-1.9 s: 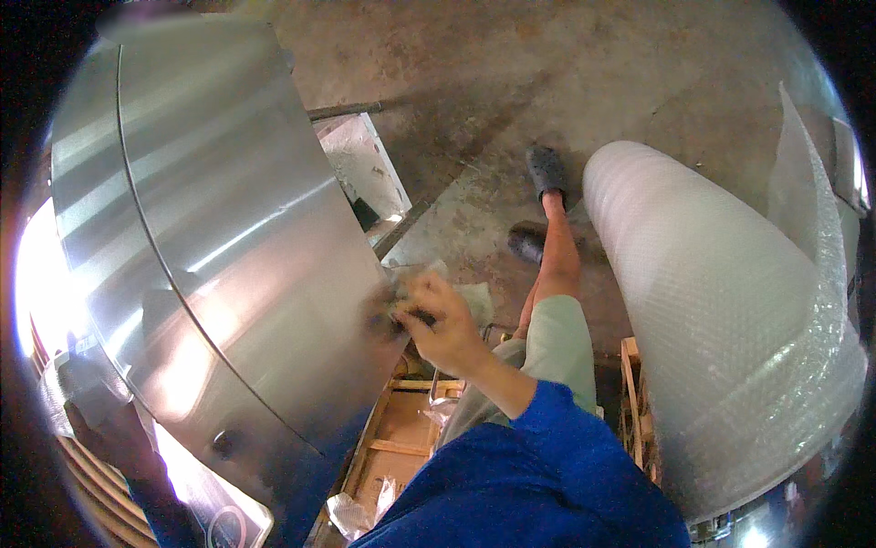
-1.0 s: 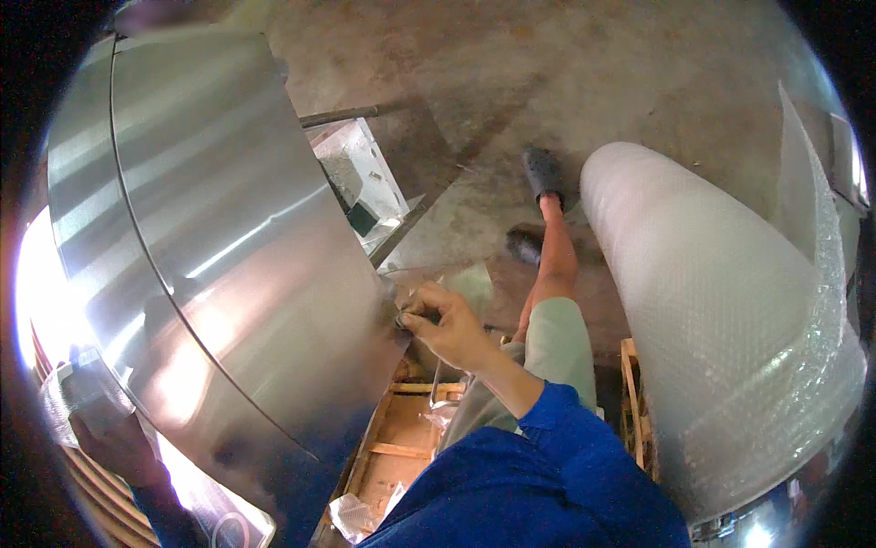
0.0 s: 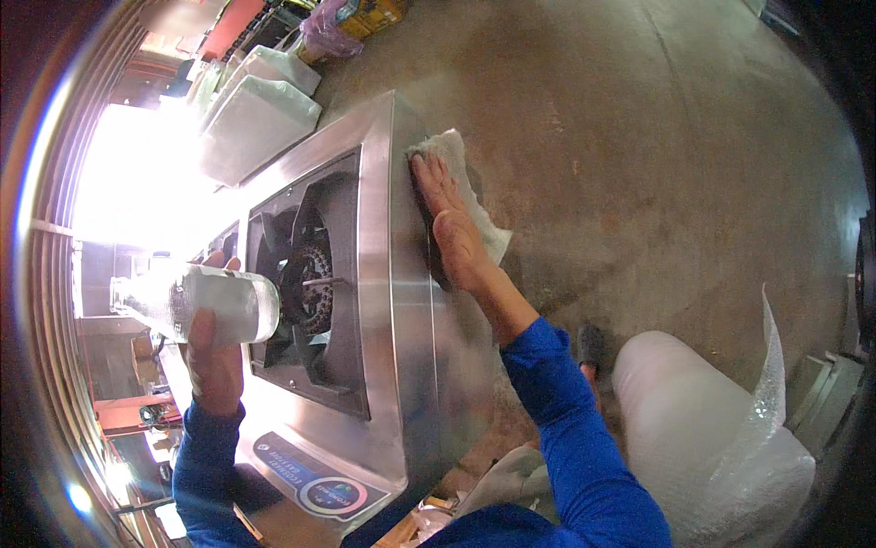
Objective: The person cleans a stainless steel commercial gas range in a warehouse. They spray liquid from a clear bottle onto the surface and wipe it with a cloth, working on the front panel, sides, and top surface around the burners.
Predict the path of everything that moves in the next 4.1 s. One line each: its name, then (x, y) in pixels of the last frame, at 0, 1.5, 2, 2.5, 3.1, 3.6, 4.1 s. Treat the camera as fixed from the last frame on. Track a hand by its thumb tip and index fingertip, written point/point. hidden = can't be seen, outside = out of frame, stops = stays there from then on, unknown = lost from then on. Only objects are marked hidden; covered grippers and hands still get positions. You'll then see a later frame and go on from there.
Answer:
clear bottle: (205, 304) (179, 274) (173, 268) (202, 289) (198, 293) (189, 292) (199, 283)
gray wiping cloth: (463, 196) (427, 342) (405, 313) (451, 149) (486, 213) (487, 210) (485, 236)
left hand: (195, 307)/(198, 260) (177, 265)/(176, 244) (176, 264)/(175, 239) (205, 290)/(206, 254) (196, 298)/(197, 260) (190, 292)/(191, 256) (186, 282)/(178, 241)
right hand: (426, 265)/(423, 202) (448, 452)/(412, 429) (438, 410)/(409, 385) (445, 182)/(430, 169) (478, 226)/(475, 209) (484, 246)/(484, 236) (492, 225)/(473, 220)

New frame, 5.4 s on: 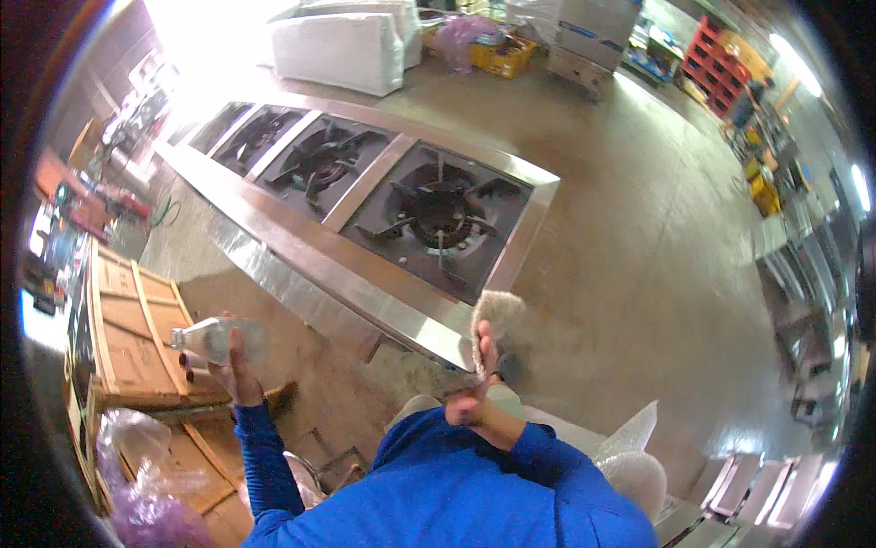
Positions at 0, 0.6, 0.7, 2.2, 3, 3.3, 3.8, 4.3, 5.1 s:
clear bottle: (223, 340) (307, 468) (315, 478) (516, 420) (605, 213) (586, 151) (500, 140) (495, 180) (430, 157)
gray wiping cloth: (493, 322) (388, 291) (404, 302) (502, 343) (583, 193) (573, 127) (442, 103) (293, 230) (235, 193)
left hand: (235, 332)/(214, 318) (297, 451)/(280, 457) (306, 464)/(291, 471) (536, 406)/(496, 416) (609, 184)/(608, 200) (603, 158)/(578, 152) (519, 131)/(483, 135) (490, 157)/(474, 185) (419, 142)/(420, 176)
right hand: (481, 399)/(485, 339) (386, 341)/(332, 295) (433, 363)/(363, 322) (512, 332)/(479, 345) (584, 178)/(580, 192) (589, 119)/(577, 127) (413, 62)/(400, 78) (320, 249)/(307, 265) (266, 209)/(253, 224)

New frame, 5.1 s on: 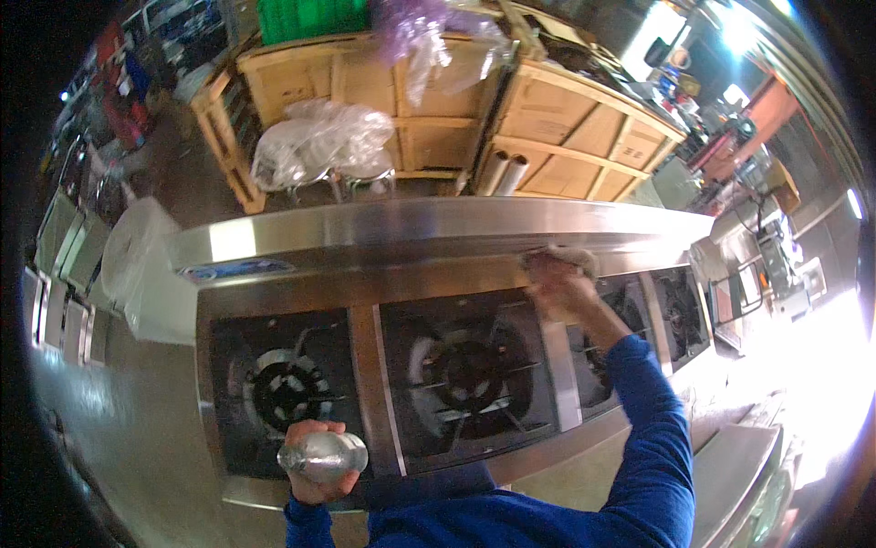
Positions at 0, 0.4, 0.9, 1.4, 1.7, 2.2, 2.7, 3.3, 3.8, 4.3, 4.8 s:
clear bottle: (326, 456) (390, 457) (451, 429) (573, 410) (563, 418) (487, 475) (422, 486) (430, 487) (425, 487) (522, 427) (580, 401)
gray wiping cloth: (561, 274) (570, 274) (596, 269) (666, 257) (678, 251) (555, 202) (497, 222) (294, 230) (583, 227) (641, 229) (652, 233)
left hand: (361, 473)/(320, 426) (428, 475)/(382, 423) (476, 444)/(439, 397) (589, 430)/(564, 391) (584, 425)/(549, 397) (517, 471)/(466, 460) (446, 479)/(390, 476) (447, 476)/(406, 466) (446, 487)/(386, 471) (531, 421)/(456, 410) (596, 391)/(542, 369)
right hand: (512, 295)/(514, 274) (536, 278)/(537, 265) (577, 262)/(583, 258) (664, 249)/(664, 249) (686, 239)/(690, 232) (542, 235)/(528, 211) (474, 240)/(452, 213) (279, 248)/(246, 232) (547, 227)/(537, 202) (622, 235)/(637, 206) (645, 231)/(657, 206)

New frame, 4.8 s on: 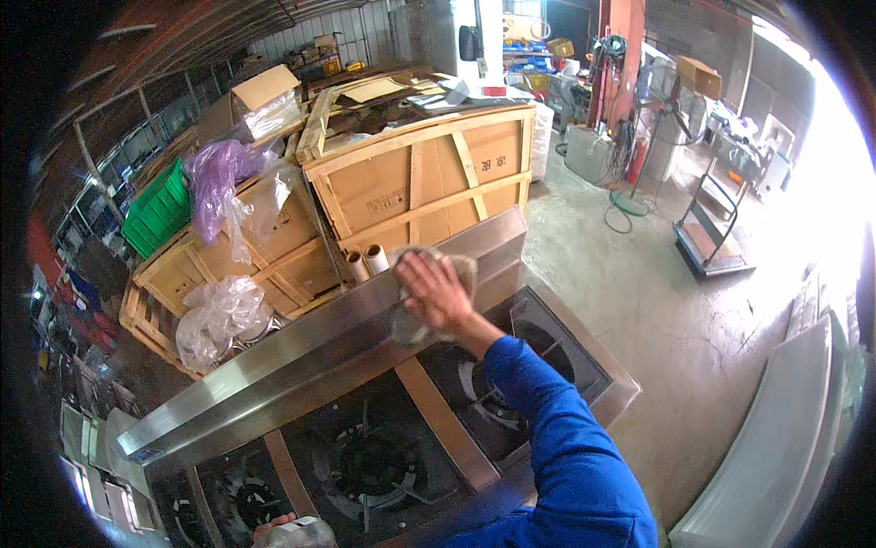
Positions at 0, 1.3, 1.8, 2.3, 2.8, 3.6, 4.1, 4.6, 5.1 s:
clear bottle: (298, 536) (321, 545) outside outside outside outside outside outside outside
gray wiping cloth: (433, 292) (488, 256) (398, 298) (406, 308) (199, 396) (225, 383) (297, 361) (166, 445) (211, 438)
left hand: (295, 530)/(246, 508) (303, 544)/(251, 522) outside/(259, 544) outside outside outside outside outside outside
right hand: (424, 295)/(418, 258) (481, 235)/(509, 216) (431, 269)/(462, 277) (388, 293)/(413, 267) (202, 414)/(178, 405) (226, 398)/(206, 393) (305, 367)/(281, 384) (171, 455)/(160, 459) (211, 444)/(199, 448)

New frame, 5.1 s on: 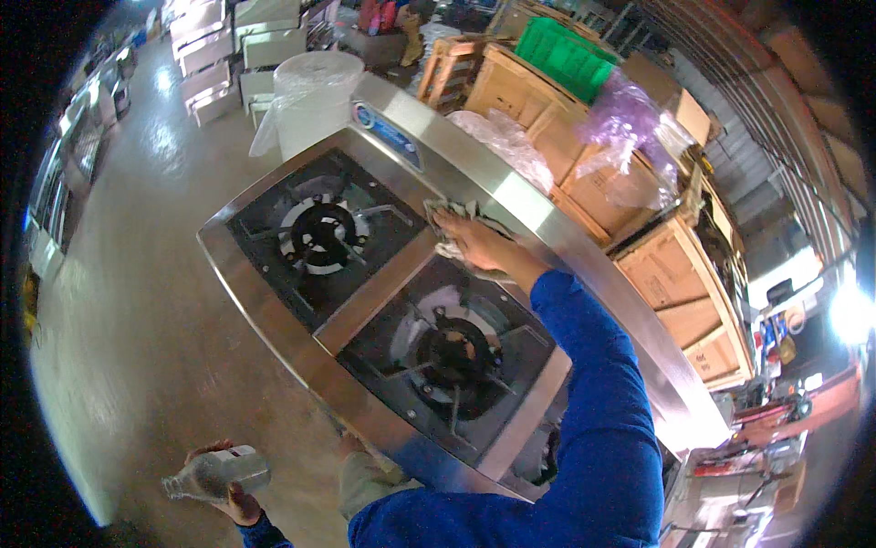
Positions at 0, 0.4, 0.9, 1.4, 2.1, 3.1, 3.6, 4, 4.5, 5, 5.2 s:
clear bottle: (222, 474) (277, 520) (322, 536) (269, 495) (262, 435) (342, 476) (331, 506) (360, 512) (323, 536) (195, 453) (160, 409)
gray wiping cloth: (465, 236) (602, 368) (652, 430) (540, 413) (546, 406) (602, 506) (630, 467) (583, 542) (567, 532) (396, 395) (378, 381)
left hand: (232, 487)/(201, 448) (289, 534)/(242, 489) outside/(282, 501) (285, 516)/(239, 454) (267, 459)/(251, 390) (345, 501)/(338, 429) (339, 528)/(322, 460) (367, 537)/(353, 467) outside/(307, 493) (210, 472)/(191, 419) (168, 426)/(158, 379)
right hand: (457, 237)/(437, 217) (600, 370)/(586, 351) (662, 425)/(667, 411) (523, 414)/(537, 382) (502, 414)/(517, 389) (596, 476)/(613, 464) (613, 450)/(629, 437) (559, 534)/(578, 521) (608, 529)/(596, 512) (375, 408)/(391, 384) (333, 348)/(358, 328)

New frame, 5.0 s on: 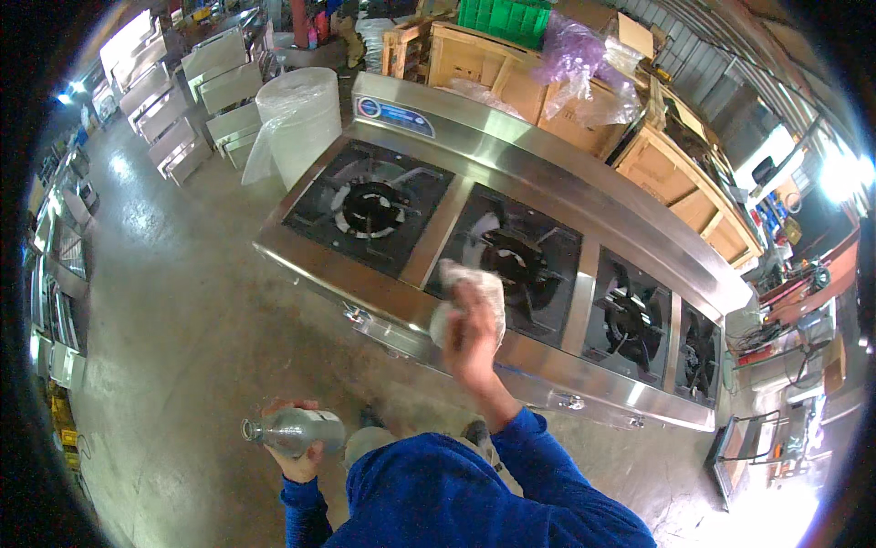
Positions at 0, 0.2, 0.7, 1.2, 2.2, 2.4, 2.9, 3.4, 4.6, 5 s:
clear bottle: (298, 433) (249, 409) (223, 353) (226, 244) (192, 247) (189, 246) (202, 235) (198, 217) (202, 203) (206, 203)
gray wiping cloth: (469, 304) (446, 309) (454, 261) (465, 244) (389, 176) (402, 170) (331, 278) (332, 290) (357, 271) (346, 331)
left hand: (320, 444)/(285, 404) (263, 420)/(239, 382) (228, 362)/(215, 330) (229, 254)/(228, 225) (191, 252)/(196, 235) (190, 251)/(198, 231) (200, 243)/(213, 218) (194, 227)/(210, 199) (196, 217)/(219, 187) (198, 217)/(223, 186)
right hand: (456, 322)/(462, 296) (397, 296)/(414, 271) (436, 242)/(459, 224) (437, 247)/(452, 225) (362, 169)/(389, 150) (373, 157)/(399, 140) (296, 280)/(309, 252) (307, 291)/(319, 264) (318, 291)/(354, 293) (351, 389)/(360, 358)

